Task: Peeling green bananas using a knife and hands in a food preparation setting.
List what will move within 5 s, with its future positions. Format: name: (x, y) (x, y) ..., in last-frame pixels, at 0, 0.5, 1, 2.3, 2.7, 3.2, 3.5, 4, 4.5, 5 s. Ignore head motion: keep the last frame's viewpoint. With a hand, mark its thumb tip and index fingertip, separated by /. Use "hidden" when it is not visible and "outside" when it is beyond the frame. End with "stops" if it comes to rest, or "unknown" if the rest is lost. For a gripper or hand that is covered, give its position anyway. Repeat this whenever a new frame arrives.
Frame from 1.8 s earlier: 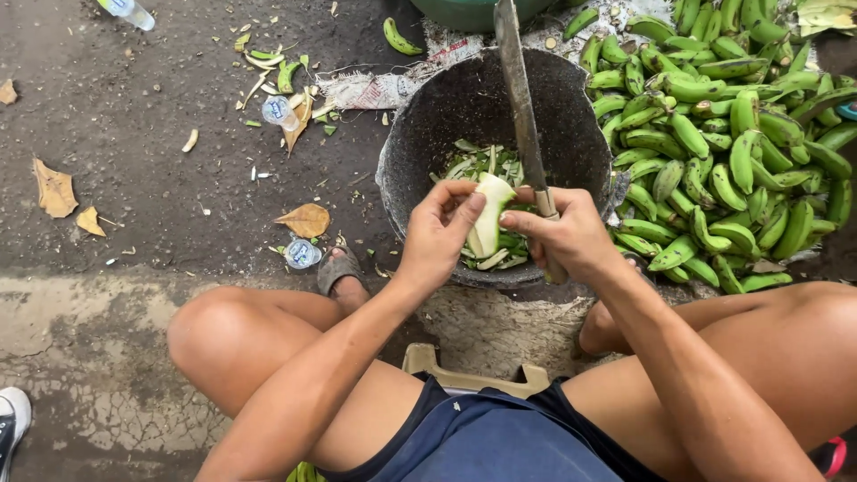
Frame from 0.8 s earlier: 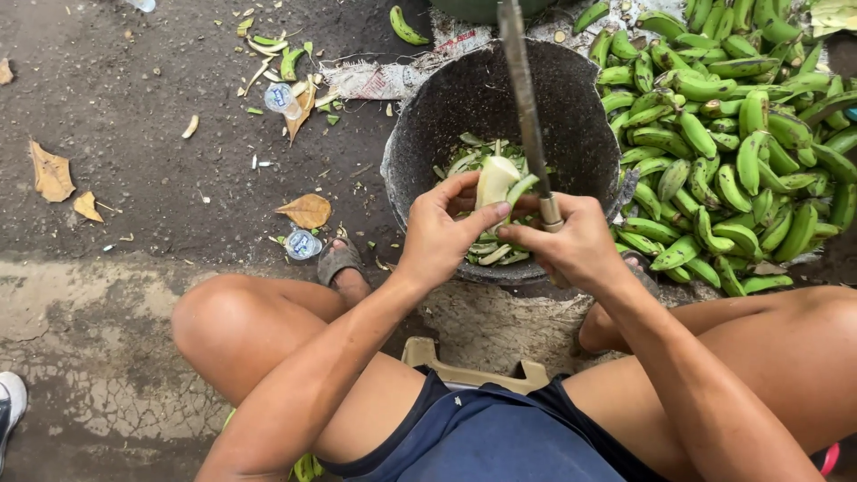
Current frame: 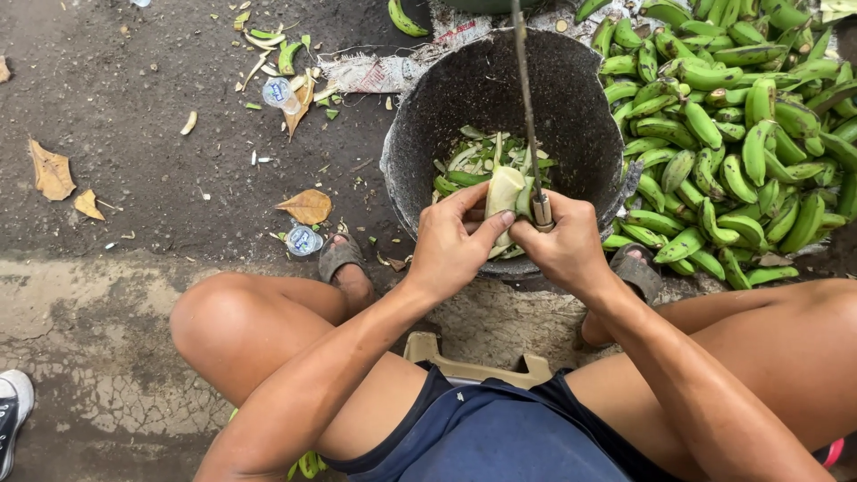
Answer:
large metal knife: (529, 110) (529, 109) (533, 162) (499, 207) (506, 215) (512, 206) (512, 208) (500, 206) (501, 207) (501, 218)
partly peeled green banana: (505, 197) (511, 209) (435, 157) (445, 169) (436, 164) (452, 170) (455, 171) (445, 170) (453, 165) (438, 156)
left hand: (514, 213)/(502, 185) (462, 168)/(488, 188) (438, 153)/(444, 132) (455, 178)/(459, 141) (461, 180)/(450, 149) (465, 184)/(471, 144) (459, 181)/(476, 138) (459, 176)/(462, 145) (462, 176)/(466, 128) (425, 153)/(446, 111)
right hand: (515, 219)/(520, 226) (528, 222)/(516, 200) (542, 247)/(525, 242) (549, 249)/(518, 268) (555, 255)/(542, 310) (564, 235)/(559, 302) (561, 246)/(530, 300) (546, 246)/(519, 267) (538, 243)/(522, 271) (540, 253)/(515, 273)

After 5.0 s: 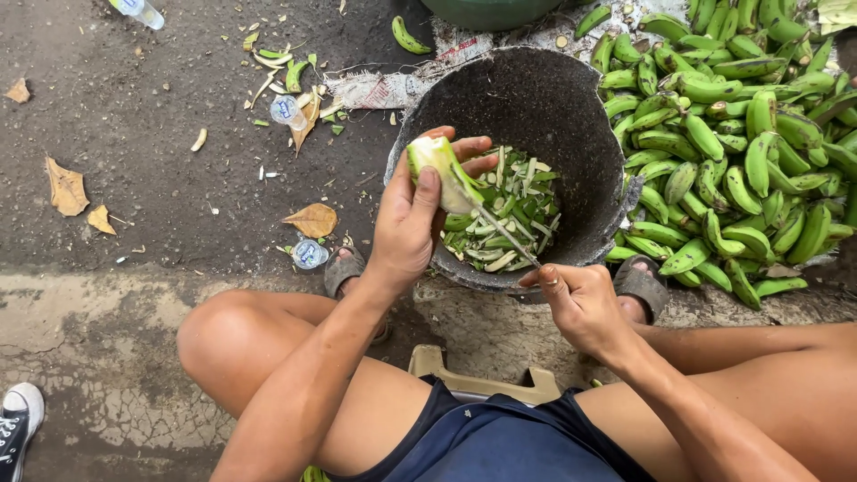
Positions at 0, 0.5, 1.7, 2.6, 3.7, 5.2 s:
large metal knife: (506, 232) (524, 219) (508, 231) (505, 228) (515, 190) (715, 103)
partly peeled green banana: (443, 174) (443, 179) (464, 214) (463, 217) (476, 207) hidden
left hand: (430, 171)/(451, 130) (419, 160)/(455, 133) (447, 192)/(479, 176) (454, 206)/(487, 194) (470, 200)/(463, 165) (521, 291)/(506, 247)
right hand: (546, 266)/(522, 285) (571, 260)/(524, 315) (549, 263)/(592, 279) (544, 258)/(588, 283) (551, 233)/(571, 280) (673, 141)/(656, 177)

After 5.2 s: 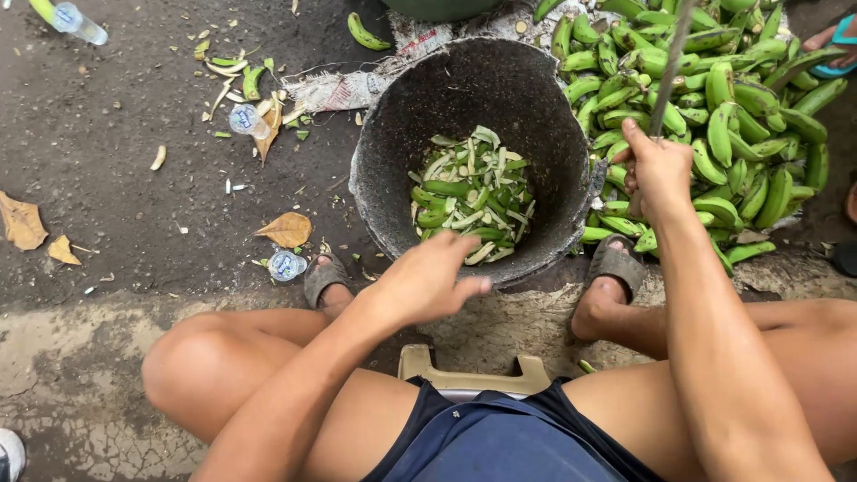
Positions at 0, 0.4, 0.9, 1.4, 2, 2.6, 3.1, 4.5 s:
large metal knife: (668, 78) (673, 92) (679, 109) (684, 124) (502, 143) (440, 263) (507, 150) (482, 234)
green banana: hidden hidden hidden (626, 184) (465, 242) (459, 236) (440, 188) (388, 212)
left hand: (492, 287)/(475, 243) (454, 303)/(449, 258) (448, 296)/(444, 253) (457, 258)/(453, 223) (486, 239)/(469, 182) (490, 272)/(481, 259) (429, 198)/(402, 179) (416, 228)/(404, 184)
right hand: (631, 119)/(618, 157) (598, 218)/(594, 218) (598, 230)/(594, 233) (618, 170)/(632, 172) (541, 228)/(526, 223) (484, 278)/(537, 281) (553, 201)/(514, 247) (529, 266)/(494, 304)

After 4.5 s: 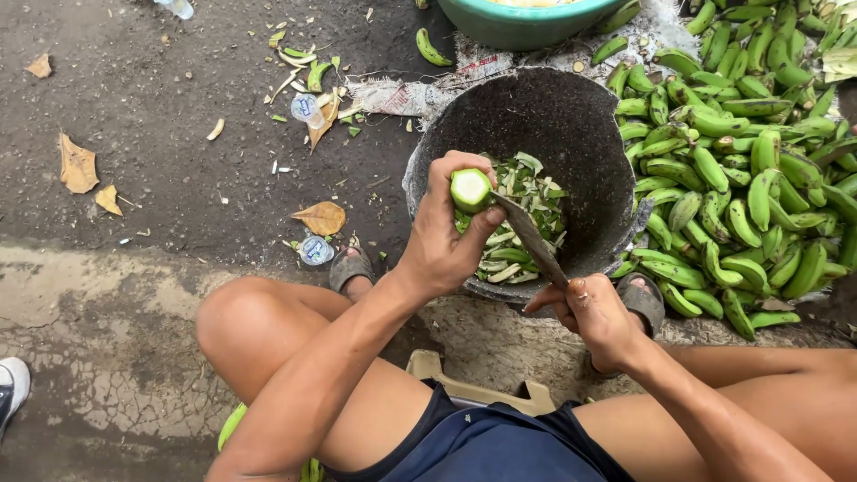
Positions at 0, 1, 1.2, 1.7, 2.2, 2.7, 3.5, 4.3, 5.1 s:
large metal knife: (533, 241) (524, 234) (519, 230) (524, 217) (589, 133) (549, 147) (550, 212) (517, 235) (515, 224)
green banana: (471, 194) (480, 192) (478, 195) (482, 188) (535, 210) (534, 211) (465, 168) (458, 186) (467, 184)
left hand: (498, 212)/(488, 173) (456, 184)/(489, 174) (441, 180)/(475, 170) (439, 174)/(478, 168) (553, 209)/(537, 177) (533, 190)/(537, 173) (466, 173)/(463, 141) (484, 198)/(477, 173) (490, 195)/(481, 144)
right hand: (577, 277)/(530, 311) (569, 255)/(538, 289) (554, 259)/(526, 299) (567, 253)/(518, 305) (532, 236)/(540, 202) (530, 238)/(534, 231) (592, 252)/(528, 289) (550, 259)/(520, 293) (563, 253)/(529, 294)

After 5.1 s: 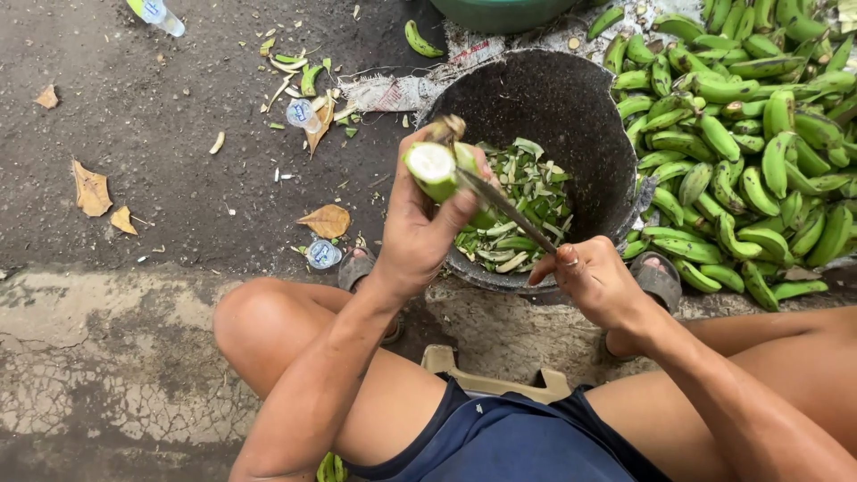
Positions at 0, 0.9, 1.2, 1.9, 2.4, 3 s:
large metal knife: (512, 214) (522, 207) (531, 205) (528, 197) (528, 201) (518, 203)
green banana: (449, 181) (462, 182) (481, 192) (478, 204) (462, 169) (458, 175)
left hand: (472, 190)/(460, 138) (485, 193)/(487, 124) (504, 197)/(502, 152) (503, 223)/(504, 155) (483, 178)/(465, 93) (476, 185)/(477, 97)
right hand: (562, 241)/(531, 284) (575, 233)/(541, 287) (571, 246)/(542, 273) (579, 223)/(543, 289) (577, 239)/(540, 298) (550, 240)/(533, 280)

